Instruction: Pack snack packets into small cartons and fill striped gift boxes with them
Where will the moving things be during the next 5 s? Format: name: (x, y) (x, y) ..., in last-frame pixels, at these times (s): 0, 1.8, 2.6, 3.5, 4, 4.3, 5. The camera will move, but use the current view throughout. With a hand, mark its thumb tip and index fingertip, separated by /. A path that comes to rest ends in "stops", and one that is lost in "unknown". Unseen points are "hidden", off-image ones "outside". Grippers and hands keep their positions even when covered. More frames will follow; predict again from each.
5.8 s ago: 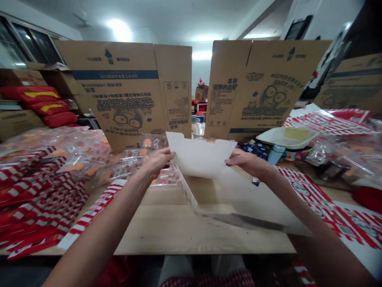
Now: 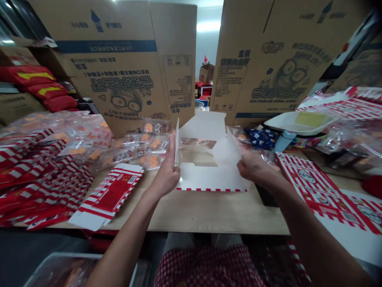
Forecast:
large red-and-white striped gift box: (209, 158) (191, 186) (192, 184) (196, 184) (195, 184) (192, 184) (197, 193)
left hand: (177, 168)/(176, 138) (179, 181)/(170, 172) (182, 174)/(174, 165) (185, 179)/(183, 169) (182, 175)/(177, 166) (177, 163)/(172, 149) (184, 176)/(179, 168)
right hand: (242, 163)/(234, 144) (211, 178)/(216, 177) (188, 195)/(186, 187) (215, 179)/(216, 166) (213, 179)/(213, 172) (211, 154)/(213, 133) (205, 176)/(193, 162)

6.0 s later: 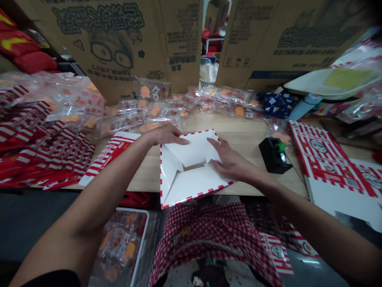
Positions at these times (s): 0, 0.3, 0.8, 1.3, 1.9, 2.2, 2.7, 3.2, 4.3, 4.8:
large red-and-white striped gift box: (192, 166) (194, 155) (187, 132) (185, 137) (184, 138) (182, 137) (184, 137) (193, 141) (193, 138) (188, 137)
left hand: (188, 144)/(184, 144) (185, 141)/(189, 137) (178, 134)/(178, 123) (173, 145)/(169, 134) (172, 139)/(166, 130) (171, 138)/(165, 131) (172, 131)/(167, 127) (181, 135)/(179, 123) (173, 141)/(178, 135) (171, 143)/(178, 135)
right hand: (214, 161)/(208, 139) (216, 141)/(206, 124) (200, 150)/(193, 138) (209, 144)/(210, 123) (213, 140)/(211, 121) (213, 131)/(205, 130) (194, 138)/(192, 142) (195, 140)/(186, 140) (191, 158)/(189, 145) (212, 138)/(212, 121)

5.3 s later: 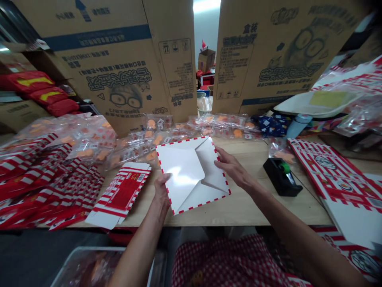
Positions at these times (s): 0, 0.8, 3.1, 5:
large red-and-white striped gift box: (192, 174) (197, 171) (218, 171) (226, 181)
left hand: (169, 178)/(176, 169) (177, 176)/(182, 166) (232, 220)/(240, 190) (210, 219)/(209, 213)
right hand: (215, 164)/(209, 147) (186, 180)/(188, 164) (266, 181)/(266, 174) (231, 200)/(211, 202)

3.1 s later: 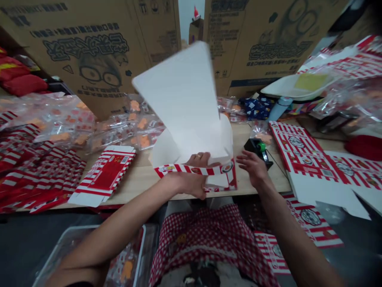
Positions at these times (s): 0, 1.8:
large red-and-white striped gift box: (194, 147) (202, 158)
left hand: (207, 191)/(216, 166) (188, 192)/(186, 186)
right hand: (241, 158)/(243, 152) (209, 175)/(192, 179)

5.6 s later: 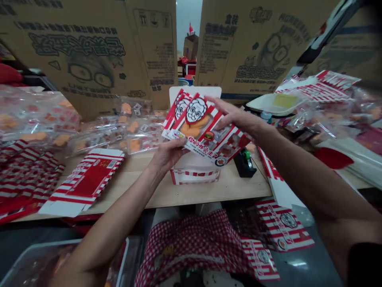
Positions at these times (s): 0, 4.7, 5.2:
bunch of small striped snack cartons: (204, 128) hidden (200, 179)
small striped snack carton with window: hidden outside (26, 144)
left hand: (187, 143)/(187, 130) outside unknown

